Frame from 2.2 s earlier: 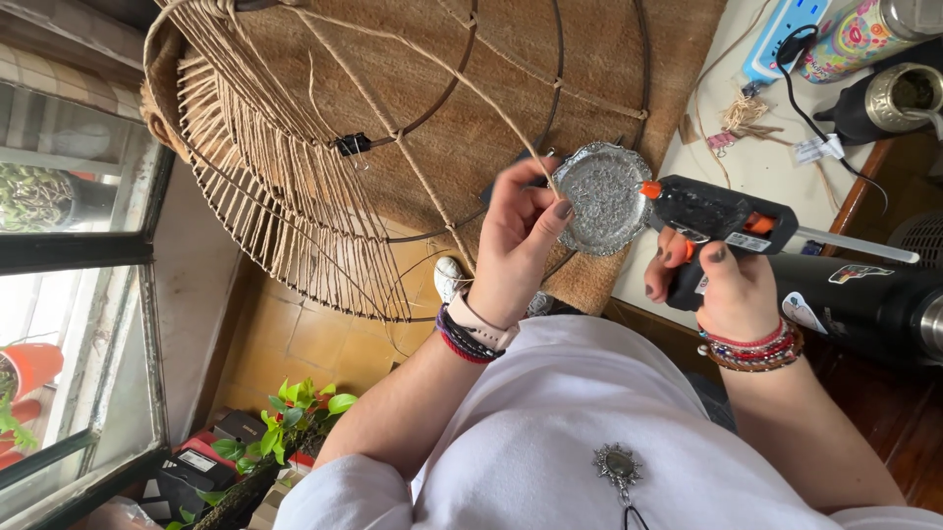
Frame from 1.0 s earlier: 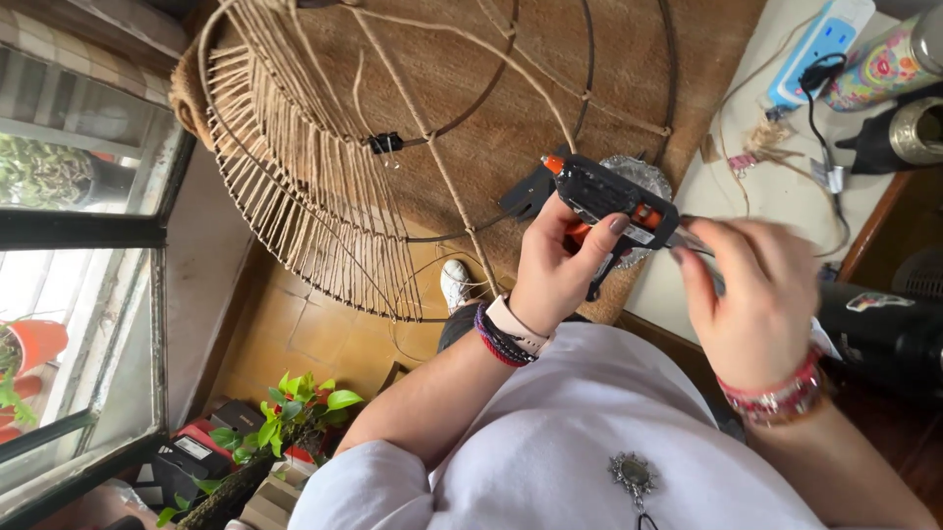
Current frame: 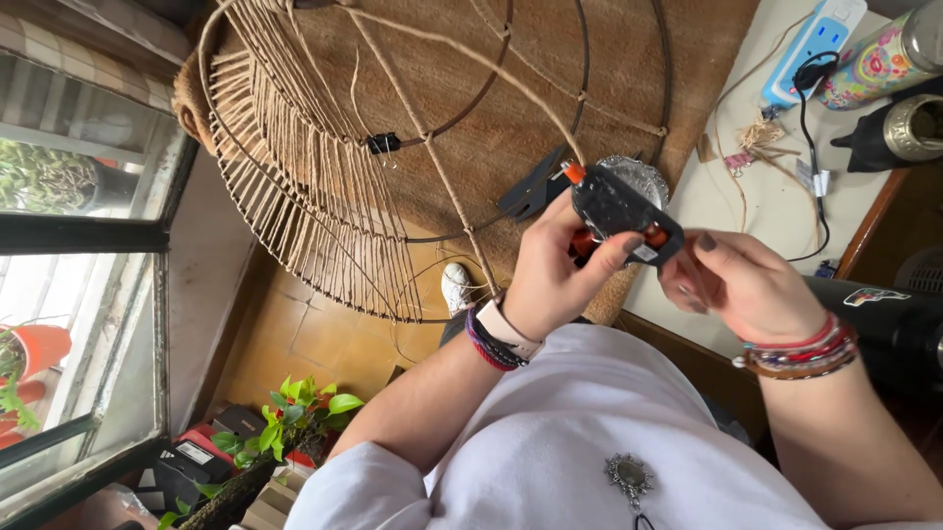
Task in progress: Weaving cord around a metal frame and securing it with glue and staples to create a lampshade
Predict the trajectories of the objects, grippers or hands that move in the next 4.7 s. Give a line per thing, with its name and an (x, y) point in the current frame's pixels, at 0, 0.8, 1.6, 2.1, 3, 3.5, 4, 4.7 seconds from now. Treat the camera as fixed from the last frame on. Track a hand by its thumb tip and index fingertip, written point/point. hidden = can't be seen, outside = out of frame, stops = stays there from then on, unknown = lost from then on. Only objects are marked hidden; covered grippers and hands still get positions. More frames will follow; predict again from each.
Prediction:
black and orange hot glue gun: (622, 215) (612, 218) (717, 214) (746, 253) (766, 264) (760, 267) (762, 266) (783, 244)
long jute cord: (541, 105) (532, 113) (566, 127) (553, 140) (549, 148) (554, 142) (555, 142) (511, 129)
left hand: (632, 236)/(633, 221) (626, 241)/(627, 229) (614, 227)/(629, 181) (593, 203)/(615, 158) (602, 208)/(604, 187) (609, 208)/(611, 177) (610, 207)/(609, 175) (547, 197)/(549, 176)
right hand: (687, 248)/(666, 275) (666, 251)/(675, 253) (679, 253)/(685, 224) (725, 300)/(710, 259) (769, 285)/(775, 261) (763, 288)/(768, 269) (762, 287)/(766, 269) (797, 268)/(745, 243)

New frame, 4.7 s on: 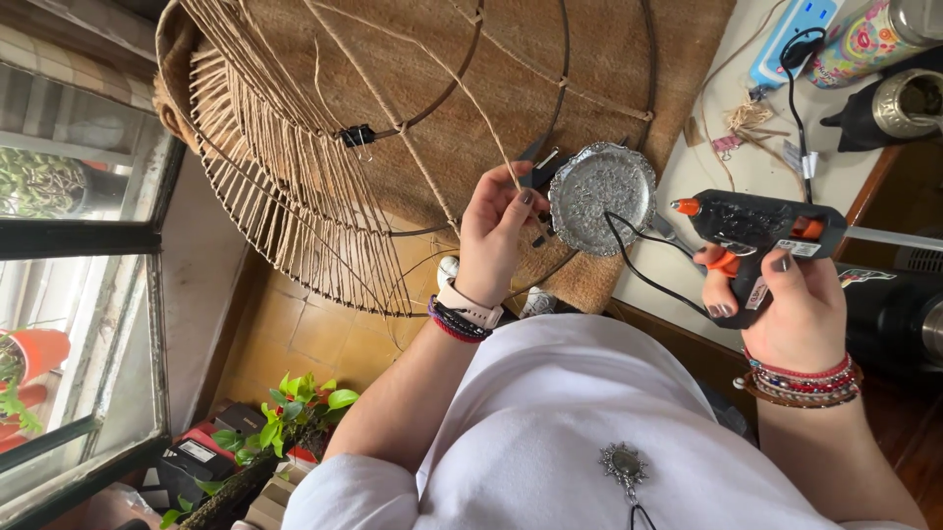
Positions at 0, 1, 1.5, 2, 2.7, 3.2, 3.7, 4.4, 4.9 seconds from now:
black and orange hot glue gun: (759, 233) (723, 268) (719, 270) (721, 274) (722, 270) (717, 252) (719, 253) (709, 270) (693, 278)
long jute cord: (486, 124) (531, 135) (535, 132) stops
left hand: (525, 191)/(527, 169) (569, 205)/(572, 179) stops
right hand: (772, 257)/(723, 232) (708, 301)/(671, 289) (698, 293)/(687, 305) (696, 292)/(694, 308) (702, 293)/(691, 303) (690, 284)/(664, 276) (700, 278)/(680, 300) (685, 292)/(683, 314) (671, 297)/(672, 315)

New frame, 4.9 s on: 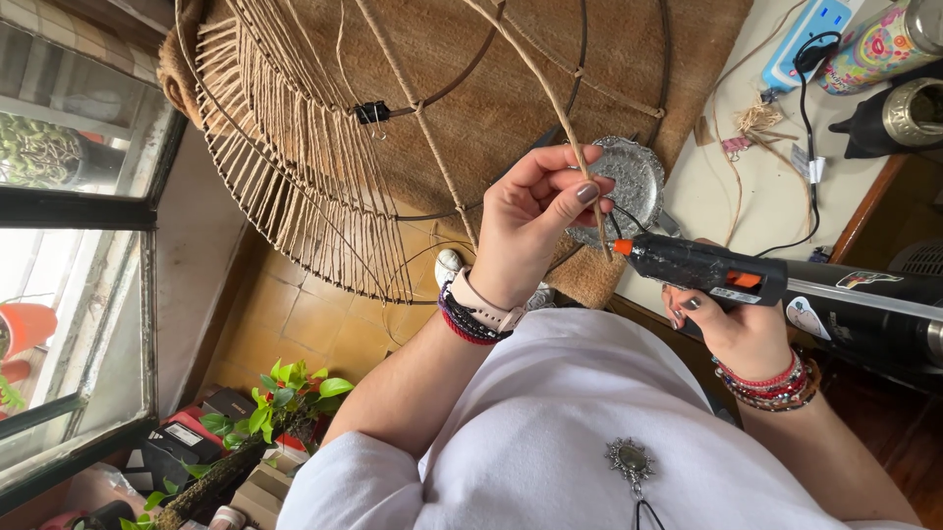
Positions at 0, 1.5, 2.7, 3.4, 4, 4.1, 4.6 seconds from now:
black and orange hot glue gun: (704, 271) (696, 279) (690, 280) (688, 281) (685, 217) (652, 195) (618, 195)
long jute cord: (560, 112) (559, 114) (557, 115) (555, 113) (542, 106) (542, 106) (510, 101)
left hand: (590, 187)/(592, 157) (588, 190)/(591, 159) (588, 191)/(589, 162) (586, 190)/(585, 162) (574, 180)/(578, 155) (577, 180)/(581, 152) (533, 215)/(530, 174)
right hand: (682, 288)/(681, 307) (675, 297)/(672, 283) (668, 298)/(675, 279) (664, 298)/(677, 276) (677, 234)/(711, 221) (646, 215)/(678, 207) (604, 205)/(580, 184)

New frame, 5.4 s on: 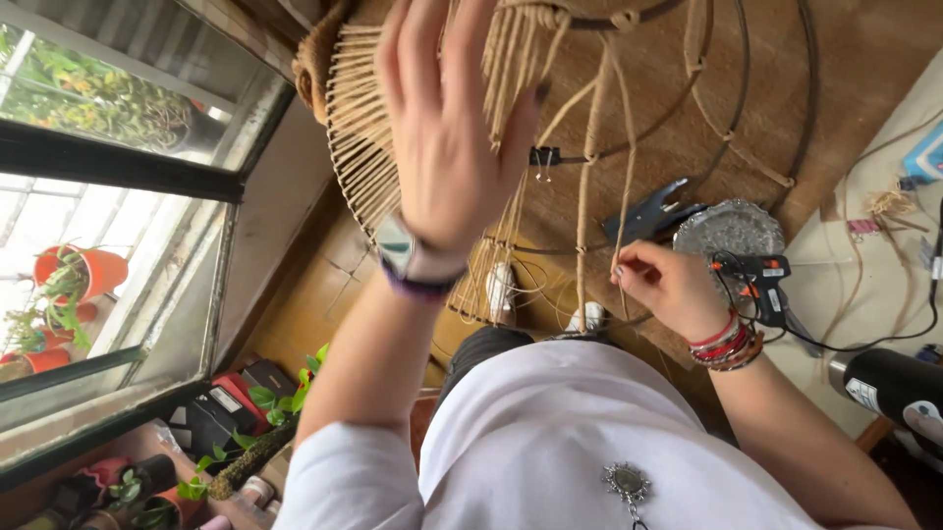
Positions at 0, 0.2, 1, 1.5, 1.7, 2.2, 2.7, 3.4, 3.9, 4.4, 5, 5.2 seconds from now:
long jute cord: (629, 169) (613, 160) (618, 112) (592, 92) (584, 95) (582, 102) (580, 100) (580, 100) (580, 100) (577, 103) (578, 111) (580, 112)
short jute cord tail: (554, 52) (554, 52) (569, 81) (565, 94) stops
left hand: (531, 89)/(491, 16) outside (565, 126)/(556, 115) (513, 186)/(514, 186) (517, 188)/(517, 185) (526, 185)/(519, 190) (522, 182)/(515, 192) (531, 183)/(534, 160) (539, 186)/(542, 167) (534, 182)/(538, 167) stops
right hand: (619, 269)/(616, 271) (604, 251)/(603, 244) (617, 133)/(610, 135) (575, 122)/(579, 117) (571, 113)/(580, 106) (573, 112)/(584, 108) (575, 111)/(588, 108) (573, 109)/(584, 106) (571, 114)/(580, 105) (561, 125)/(564, 117) (546, 165)/(545, 160) (548, 166)/(549, 165)

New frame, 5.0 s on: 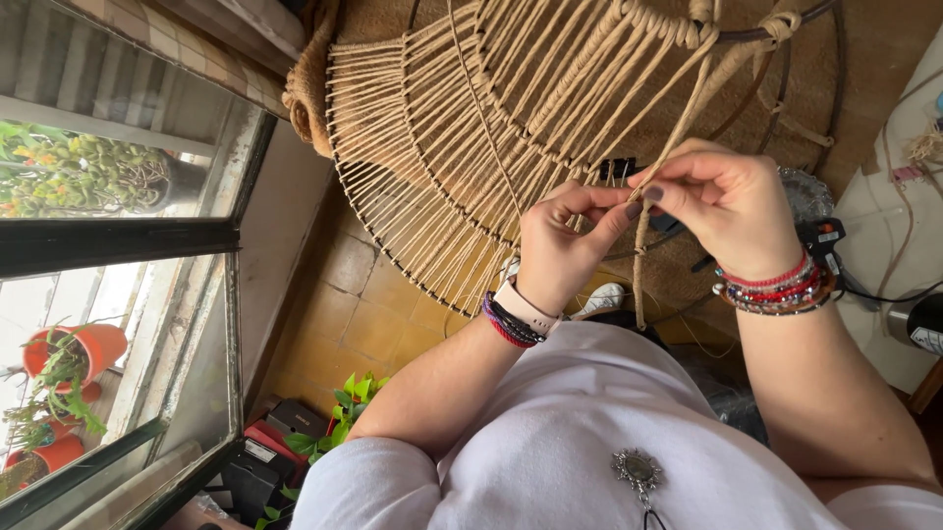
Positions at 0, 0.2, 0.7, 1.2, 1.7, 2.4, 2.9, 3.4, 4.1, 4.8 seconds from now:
long jute cord: (681, 125) (681, 125) (679, 127) (681, 133) (684, 128) (698, 114) (708, 125) (694, 131) (694, 141) (666, 107)
short jute cord tail: (651, 103) (653, 100) (650, 101) (650, 101) (633, 100) (610, 104) (626, 96) (635, 95) (646, 97) hidden
left hand: (634, 207)/(628, 196) (637, 206)/(633, 197) (640, 214)/(631, 204) (637, 213)/(634, 210) (635, 214)/(634, 214) (646, 217)/(645, 222) (647, 212)/(644, 219) (641, 216)/(639, 216) (639, 220)/(639, 216) (698, 305)/(671, 309)
right hand: (644, 187)/(641, 182) (643, 187)/(643, 185) (640, 185)/(638, 188) (650, 189)/(647, 186) (693, 231)/(679, 234) (690, 236)/(692, 234) (703, 197)/(684, 183) (646, 197)/(651, 198) (653, 205)/(660, 208) (708, 248)/(693, 249)

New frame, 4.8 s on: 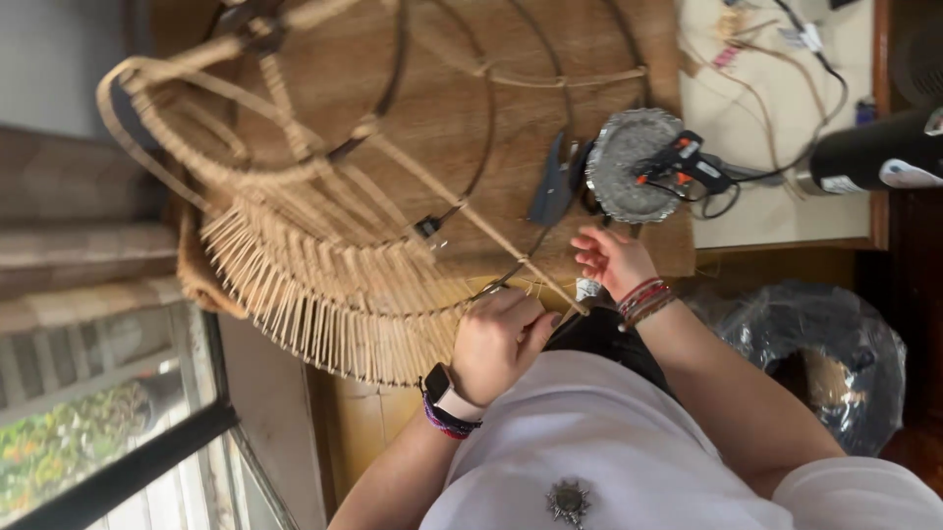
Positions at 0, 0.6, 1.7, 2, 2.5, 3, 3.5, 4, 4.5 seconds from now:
black and orange hot glue gun: (682, 160) (749, 128) (743, 116) stops
long jute cord: (346, 184) (346, 184) (346, 184) (346, 184) (346, 184) (364, 240) (371, 245) (375, 245) (383, 243)
round silver plate: (637, 165) (696, 143) (712, 134) stops
yellow and black pliers: hidden (649, 143) (656, 187) (593, 204) (547, 222) (487, 255) (480, 260) stops
left hand: (553, 314)/(537, 327) (632, 268)/(622, 280) (636, 231)/(622, 219) (597, 277)/(571, 242) (418, 289)/(390, 257) (392, 301)/(407, 285) (394, 306)/(411, 291) (399, 311)/(421, 303) (410, 307)/(428, 296)
right hand: (590, 225)/(581, 230) (701, 191)/(718, 201) (662, 223)/(642, 211) (568, 258)/(557, 217) (575, 246)/(553, 247) (542, 260)/(488, 227) (536, 265)/(489, 224) (529, 254)/(492, 229) (529, 248)/(493, 223)

